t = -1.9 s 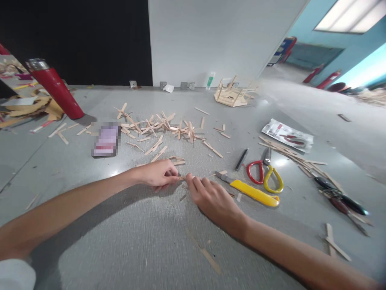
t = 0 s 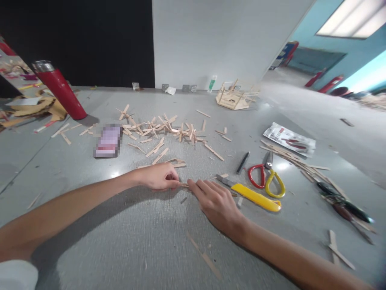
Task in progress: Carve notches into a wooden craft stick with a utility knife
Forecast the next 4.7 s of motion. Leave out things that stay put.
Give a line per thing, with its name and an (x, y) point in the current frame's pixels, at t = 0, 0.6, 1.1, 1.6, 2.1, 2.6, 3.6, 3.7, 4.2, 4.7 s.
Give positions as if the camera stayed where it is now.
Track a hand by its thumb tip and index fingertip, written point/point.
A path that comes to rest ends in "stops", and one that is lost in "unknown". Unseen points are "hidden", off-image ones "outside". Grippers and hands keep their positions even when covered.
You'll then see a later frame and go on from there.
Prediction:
wooden craft stick: (184, 184) (183, 184) (184, 185) (185, 187) (200, 181) (199, 186) (185, 182) stops
left hand: (189, 188)/(172, 192) (190, 189)/(172, 191) (189, 189)/(171, 191) (185, 189)/(171, 192) (200, 181)/(189, 192) (200, 183)/(188, 192) (186, 185)/(174, 192) stops
right hand: (198, 189)/(189, 184) (200, 190)/(190, 185) (195, 185)/(192, 189) (189, 188)/(192, 194) (208, 180)/(210, 185) (213, 190)/(207, 184) (199, 189)/(191, 180) stops

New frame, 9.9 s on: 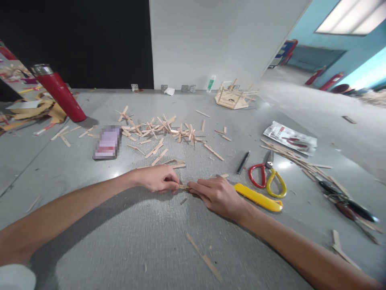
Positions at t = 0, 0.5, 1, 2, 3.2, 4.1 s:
wooden craft stick: (183, 187) (186, 177) (187, 176) stops
left hand: (183, 189)/(172, 195) (186, 182)/(173, 190) (187, 182)/(170, 190) (189, 183)/(174, 190) (185, 175)/(174, 185) (187, 178)/(177, 188)
right hand: (192, 190)/(188, 187) (208, 189)/(193, 176) (208, 194)/(189, 176) (202, 192)/(189, 179) (204, 187)/(191, 175) (204, 190)/(189, 176)

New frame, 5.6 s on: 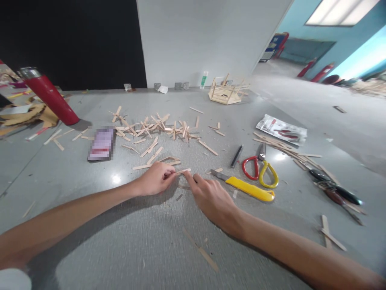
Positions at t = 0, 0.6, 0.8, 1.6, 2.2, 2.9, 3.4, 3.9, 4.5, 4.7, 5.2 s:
wooden craft stick: (183, 172) (183, 171) (182, 170) (183, 171) (184, 171) (197, 184) (206, 193) (205, 190) (201, 183) stops
small dark-handled craft knife: hidden hidden hidden hidden hidden (220, 182) (232, 203) (227, 197) (222, 211) (220, 211) (217, 211)
left hand: (184, 176)/(170, 186) (184, 176)/(170, 186) (183, 176)/(170, 185) (185, 176)/(168, 184) (184, 176)/(171, 186) (198, 188)/(190, 201) (208, 196)/(194, 208) (197, 195)/(192, 211) (192, 201)/(185, 208) (186, 201)/(185, 206) (183, 205)/(187, 210)
right hand: (199, 186)/(186, 178) (203, 186)/(186, 179) (201, 186)/(185, 175) (200, 186)/(185, 174) (202, 184)/(185, 177) (201, 181)/(203, 187) (210, 196)/(208, 181) (226, 201)/(225, 185) (216, 211)/(202, 195) (212, 208)/(195, 199) (208, 208)/(192, 204)

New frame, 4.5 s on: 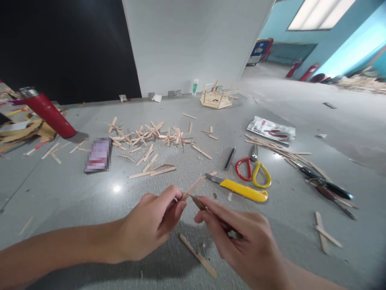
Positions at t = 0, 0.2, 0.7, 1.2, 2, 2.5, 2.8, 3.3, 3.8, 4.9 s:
wooden craft stick: (192, 188) (192, 188) (193, 190) (192, 189) (191, 184) (193, 187) (193, 185) (172, 173) (171, 177) (171, 178)
small dark-handled craft knife: (211, 214) (210, 215) (207, 215) (198, 203) (213, 203) (212, 211) (209, 208) (176, 176) (176, 179) (176, 181)
left hand: (184, 206)/(178, 214) (179, 207)/(178, 213) (176, 211)/(181, 216) (181, 202)/(178, 210) (183, 192)/(181, 205) (184, 195)/(190, 199) (184, 191)/(180, 204) (172, 175)/(162, 185) (172, 179)/(165, 187) (170, 180)/(159, 187)
right hand: (206, 215)/(192, 201) (203, 213)/(187, 204) (199, 213)/(184, 209) (195, 204)/(183, 211) (211, 204)/(197, 191) (210, 213)/(198, 195) (206, 209)/(195, 193) (184, 180)/(180, 180) (188, 184)/(178, 178) (189, 185)/(178, 183)

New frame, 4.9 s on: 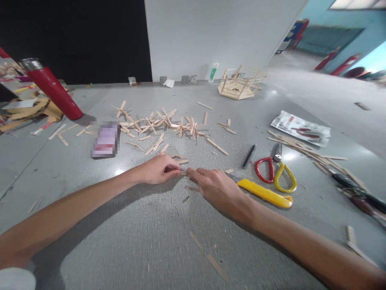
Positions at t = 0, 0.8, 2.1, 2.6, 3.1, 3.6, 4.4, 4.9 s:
small dark-handled craft knife: (187, 174) (186, 174) (189, 171) (189, 168) (189, 169) (189, 169) (189, 170) (199, 167)
left hand: (182, 174)/(169, 179) (182, 173)/(170, 180) (182, 170)/(177, 179) (182, 170)/(177, 178) (183, 169)/(178, 178) (183, 170)/(178, 177) (183, 170)/(177, 178) (184, 167)/(178, 175)
right hand: (202, 180)/(189, 176) (195, 178)/(187, 175) (190, 172)/(184, 176) (190, 170)/(180, 170) (190, 170)/(180, 171) (192, 171)/(182, 172) (190, 172)/(184, 174) (191, 167)/(186, 168)

